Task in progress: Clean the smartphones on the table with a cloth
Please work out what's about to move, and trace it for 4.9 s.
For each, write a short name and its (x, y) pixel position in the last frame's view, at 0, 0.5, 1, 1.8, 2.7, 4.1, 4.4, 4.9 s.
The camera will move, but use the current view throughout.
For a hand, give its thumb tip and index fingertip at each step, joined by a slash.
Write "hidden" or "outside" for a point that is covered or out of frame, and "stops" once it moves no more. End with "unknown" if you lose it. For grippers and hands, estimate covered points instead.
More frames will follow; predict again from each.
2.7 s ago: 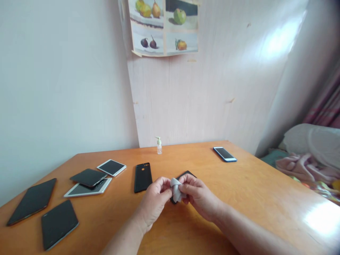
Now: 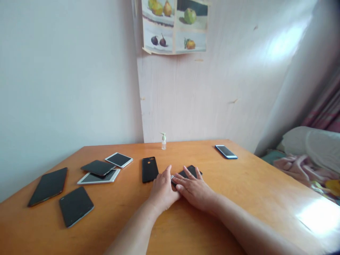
small grey-white cloth: (173, 179) (174, 176) (181, 181) (199, 175) (192, 175) (198, 169) (175, 181) (176, 179)
right hand: (180, 184)/(174, 176) (180, 180)/(175, 175) (190, 181)/(187, 181) (202, 177)/(201, 180) (193, 182)/(186, 182) (196, 176)/(192, 170) (183, 186)/(176, 180) (182, 184)/(176, 176)

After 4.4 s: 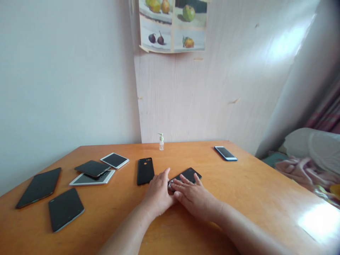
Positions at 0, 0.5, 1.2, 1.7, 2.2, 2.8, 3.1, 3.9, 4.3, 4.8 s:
small grey-white cloth: (171, 184) (172, 181) (192, 170) (196, 175) (194, 177) (177, 188) (196, 173) (174, 180) (171, 183) (172, 179)
right hand: (179, 190)/(172, 182) (178, 187)/(172, 179) (190, 179)/(186, 171) (196, 186)/(191, 177) (198, 188)/(191, 182) (191, 199)/(175, 192) (200, 183)/(191, 175) (179, 188)/(173, 183) (175, 193)/(168, 184) (176, 188)/(170, 180)

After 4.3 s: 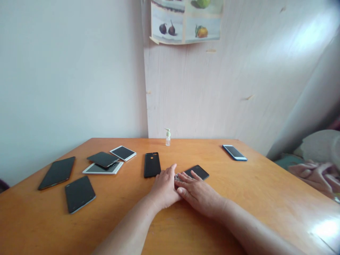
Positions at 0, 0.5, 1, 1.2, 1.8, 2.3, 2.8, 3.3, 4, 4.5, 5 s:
small grey-white cloth: (177, 178) (178, 175) (178, 175) (197, 167) (200, 168) (204, 170) (206, 172) (201, 172) (186, 181) (187, 175) (187, 170)
right hand: (181, 188)/(174, 179) (182, 183)/(176, 175) (182, 184)/(176, 176) (193, 175)/(190, 170) (196, 180)/(192, 177) (198, 179)/(197, 176) (201, 180)/(200, 180) (197, 183)/(195, 183) (190, 190)/(185, 186) (189, 185)/(184, 181) (188, 178)/(183, 174)

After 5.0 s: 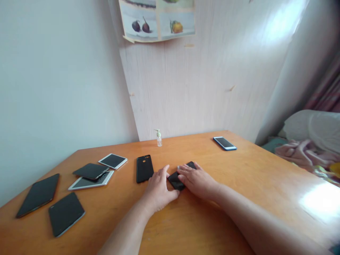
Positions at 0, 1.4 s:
right hand: (181, 177)/(176, 173) (183, 187)/(178, 182)

